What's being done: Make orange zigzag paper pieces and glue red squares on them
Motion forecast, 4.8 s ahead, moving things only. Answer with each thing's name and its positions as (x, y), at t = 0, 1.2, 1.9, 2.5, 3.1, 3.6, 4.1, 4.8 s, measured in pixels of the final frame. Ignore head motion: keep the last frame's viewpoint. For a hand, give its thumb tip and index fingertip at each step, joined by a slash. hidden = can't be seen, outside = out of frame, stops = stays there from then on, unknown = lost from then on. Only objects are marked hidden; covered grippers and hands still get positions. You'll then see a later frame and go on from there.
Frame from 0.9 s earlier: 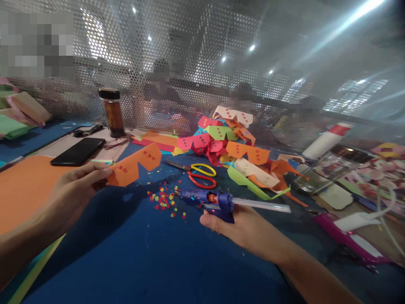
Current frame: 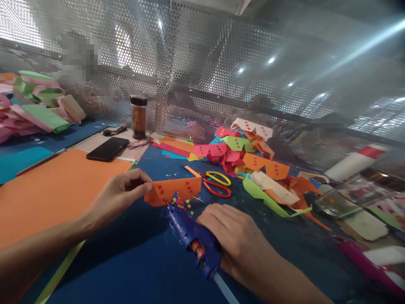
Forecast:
blue hot glue gun: (193, 239) (188, 243) (189, 249) (189, 244) (190, 241) (189, 246) (186, 246) (189, 246)

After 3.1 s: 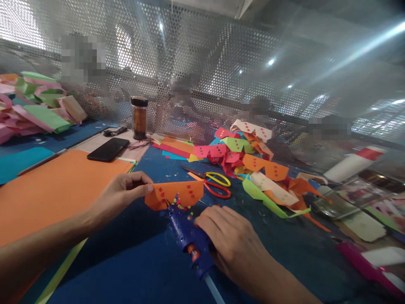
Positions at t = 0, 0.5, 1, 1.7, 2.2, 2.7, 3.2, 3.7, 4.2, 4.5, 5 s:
orange paper cutout with red squares: (175, 191) (175, 191) (175, 191) (176, 190) (177, 195) (177, 196) (175, 191) (176, 196) (179, 202) (193, 218) (199, 206)
blue hot glue gun: (190, 241) (190, 245) (187, 246) (190, 245) (192, 237) (191, 239) (213, 237) (257, 247) (285, 297) stops
left hand: (155, 185)/(152, 193) (156, 185)/(152, 194) (155, 186)/(151, 194) (156, 185)/(152, 192) (157, 188)/(153, 196) (158, 189)/(153, 197) (156, 185)/(151, 192) (156, 189)/(152, 195) (157, 192)/(152, 199) (166, 200)/(161, 208) (176, 185)/(177, 182)
right hand: (194, 237)/(197, 232) (198, 234)/(195, 236) (195, 238)/(193, 236) (197, 237)/(194, 236) (194, 235)/(196, 230) (194, 234)/(194, 230) (214, 230)/(208, 226) (256, 249)/(255, 239) (266, 256)/(260, 236) (238, 213)/(224, 203) (233, 203)/(228, 210)

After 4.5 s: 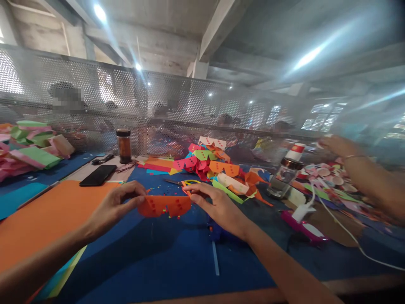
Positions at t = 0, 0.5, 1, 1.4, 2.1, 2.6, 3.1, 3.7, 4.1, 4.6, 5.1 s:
orange paper cutout with red squares: (165, 204) (172, 199) (171, 203) (172, 205) (163, 210) (156, 213) (158, 214) (158, 218) (158, 224) (163, 211) (154, 213)
left hand: (147, 196)/(144, 203) (154, 188)/(156, 187) (156, 195)/(157, 190) (156, 198)/(154, 192) (159, 199)/(161, 194) (159, 202)/(157, 208) (159, 201)/(155, 209) (160, 204)/(155, 210) (161, 208)/(157, 214) (156, 193)/(163, 204) (151, 189)/(155, 200)
right hand: (193, 195)/(184, 191) (193, 191)/(192, 198) (193, 196)/(188, 197) (194, 199)/(189, 199) (184, 196)/(180, 197) (176, 197)/(173, 198) (177, 198)/(174, 199) (179, 200)/(170, 201) (171, 219)/(165, 213) (176, 208)/(174, 204) (178, 204)/(171, 205)

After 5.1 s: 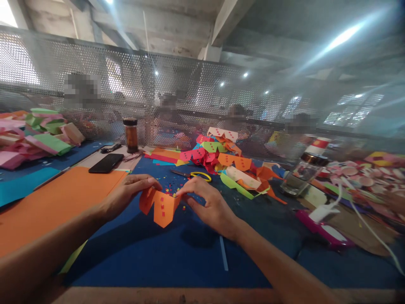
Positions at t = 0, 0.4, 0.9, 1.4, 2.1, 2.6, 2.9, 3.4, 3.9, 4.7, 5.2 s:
orange paper cutout with red squares: (159, 203) (155, 208) (156, 210) (156, 204) (155, 204) (153, 207) (153, 210) stops
left hand: (156, 179)/(160, 191) (160, 187)/(162, 196) (167, 202)/(163, 207) (167, 203)/(167, 207) (169, 201)/(169, 204) (172, 203)/(172, 204) (172, 204)/(172, 208) (170, 204)/(172, 211) (168, 202)/(169, 207) stops
right hand: (184, 196)/(177, 196) (181, 199)/(173, 198) (179, 197)/(177, 194) (177, 197)/(179, 198) (179, 192)/(177, 201) (173, 202)/(176, 204) (171, 205)/(176, 205) (171, 203)/(174, 209) (175, 206)/(174, 204) (176, 205)/(175, 206) (172, 209)/(175, 210)

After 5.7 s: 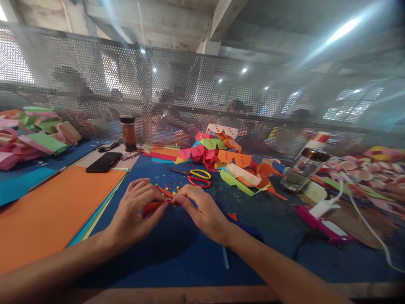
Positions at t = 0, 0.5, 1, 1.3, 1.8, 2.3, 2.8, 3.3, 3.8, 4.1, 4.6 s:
orange paper cutout with red squares: (152, 206) (152, 200) (156, 207) (156, 204) (155, 206) (157, 212) (160, 195) (159, 197) (169, 226) (162, 251) (161, 265)
left hand: (166, 201)/(166, 207) (162, 197)/(167, 204) (150, 191)/(161, 200) (153, 190)/(159, 199) (155, 191)/(158, 200) (158, 199)/(165, 206) (144, 173)/(154, 170) (152, 175)/(155, 175) (159, 185)/(160, 182) (165, 191)/(167, 190) (172, 201)/(171, 200)
right hand: (175, 198)/(174, 205) (172, 200)/(178, 205) (176, 197)/(180, 203) (177, 194)/(180, 200) (183, 189)/(177, 183) (172, 206)/(170, 202) (181, 194)/(178, 196) (188, 194)/(180, 196) (183, 188)/(180, 188) (175, 197)/(173, 193) (173, 201)/(176, 203)

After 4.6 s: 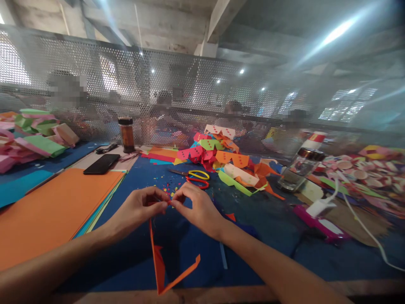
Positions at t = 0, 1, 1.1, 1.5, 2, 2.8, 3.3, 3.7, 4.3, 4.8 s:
orange paper cutout with red squares: (159, 266) (148, 267) (147, 267) (146, 268) (146, 268) (144, 268) (143, 266) (144, 265) (152, 263) (162, 261)
left hand: (170, 202)/(169, 201) (166, 203)/(166, 207) (166, 204)/(166, 207) (166, 203)/(165, 208) (167, 199)/(165, 207) (167, 202)/(167, 205) (164, 204)/(166, 209) (167, 203)/(168, 209) (167, 197)/(165, 208) (170, 199)/(168, 206)
right hand: (171, 203)/(174, 204) (170, 203)/(171, 204) (170, 203)/(171, 205) (172, 205)/(170, 206) (173, 206)/(168, 204) (170, 205)/(171, 206) (172, 204)/(173, 207) (171, 202)/(173, 206) (174, 194)/(174, 201) (172, 196)/(176, 204)

